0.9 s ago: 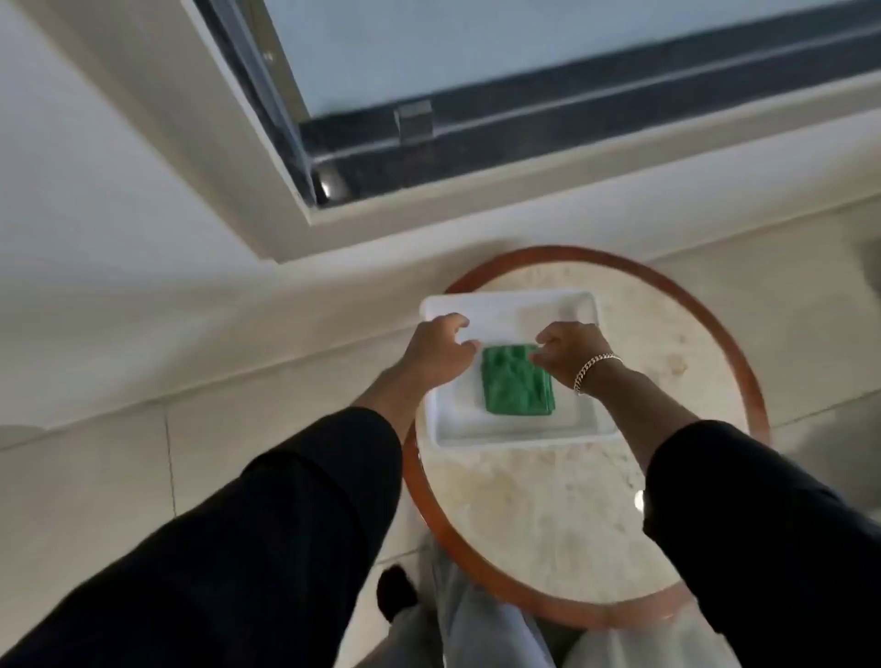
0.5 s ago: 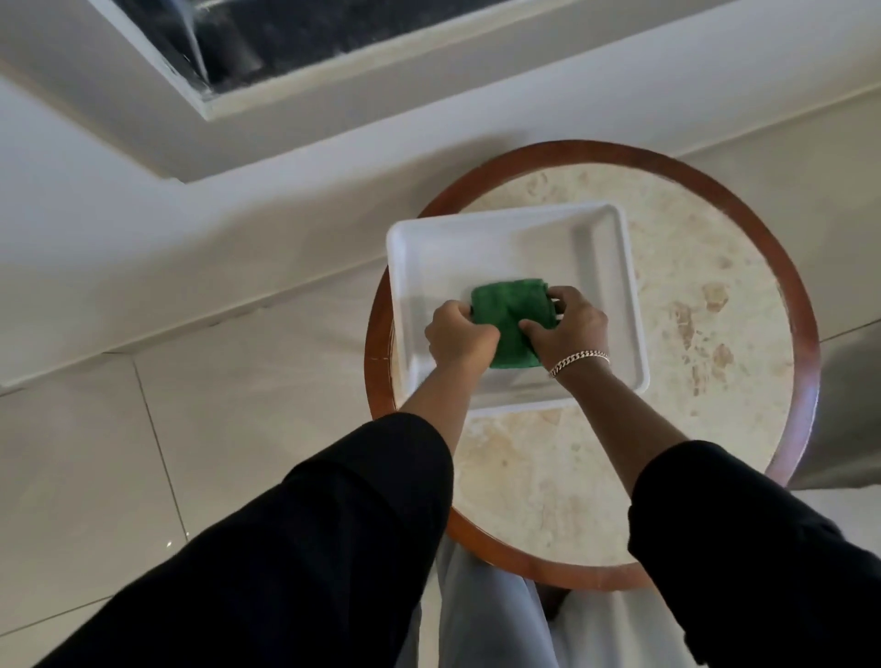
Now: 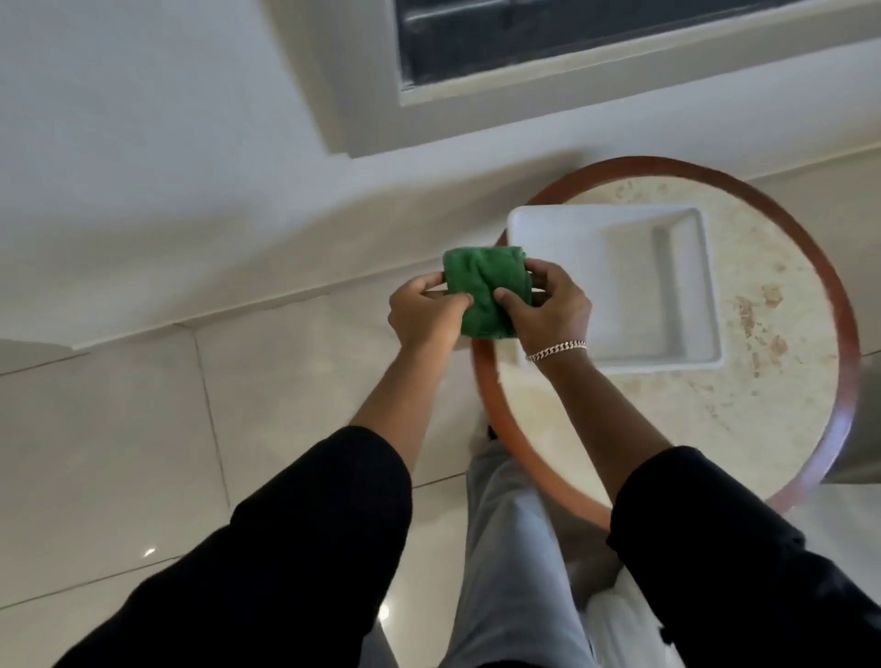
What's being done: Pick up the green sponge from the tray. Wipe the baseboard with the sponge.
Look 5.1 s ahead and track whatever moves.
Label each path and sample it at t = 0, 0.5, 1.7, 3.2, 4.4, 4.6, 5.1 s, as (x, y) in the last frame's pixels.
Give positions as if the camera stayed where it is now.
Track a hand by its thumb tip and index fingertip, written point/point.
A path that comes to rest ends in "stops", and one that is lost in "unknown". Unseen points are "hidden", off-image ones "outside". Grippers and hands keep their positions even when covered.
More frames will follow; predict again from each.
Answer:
folded green sponge cloth: (487, 291) (225, 377) (300, 316) (329, 306) (266, 322) (304, 311) (270, 318)
left hand: (470, 301)/(449, 279) (212, 388)/(205, 367) (273, 348)/(256, 327) (259, 354)/(243, 331) stops
right hand: (501, 294)/(522, 268) (242, 374)/(257, 352) (296, 326)/(298, 312) (329, 313)/(330, 300) (266, 334)/(262, 320) (306, 321)/(302, 308) (268, 327)/(267, 317)

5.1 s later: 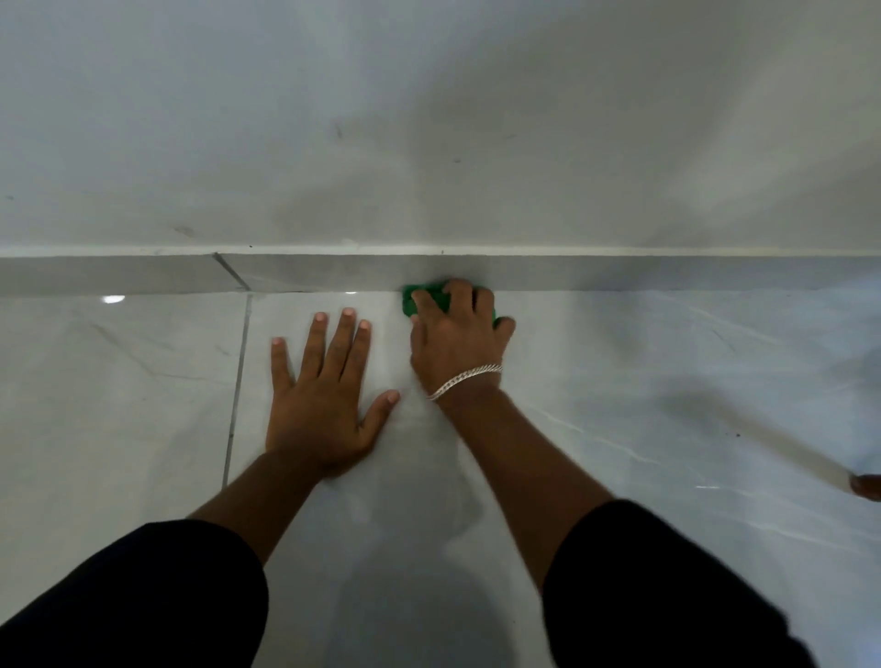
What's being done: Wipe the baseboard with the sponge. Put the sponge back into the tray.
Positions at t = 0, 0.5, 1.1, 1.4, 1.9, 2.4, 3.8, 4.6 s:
folded green sponge cloth: (447, 307) (448, 310) (512, 302) (452, 304) (480, 299) (451, 310) hidden hidden
right hand: (426, 330)/(427, 308) (430, 342)/(436, 318) (503, 331)/(494, 310) (436, 338)/(436, 314) (470, 334)/(465, 312) (427, 337)/(436, 312) unknown

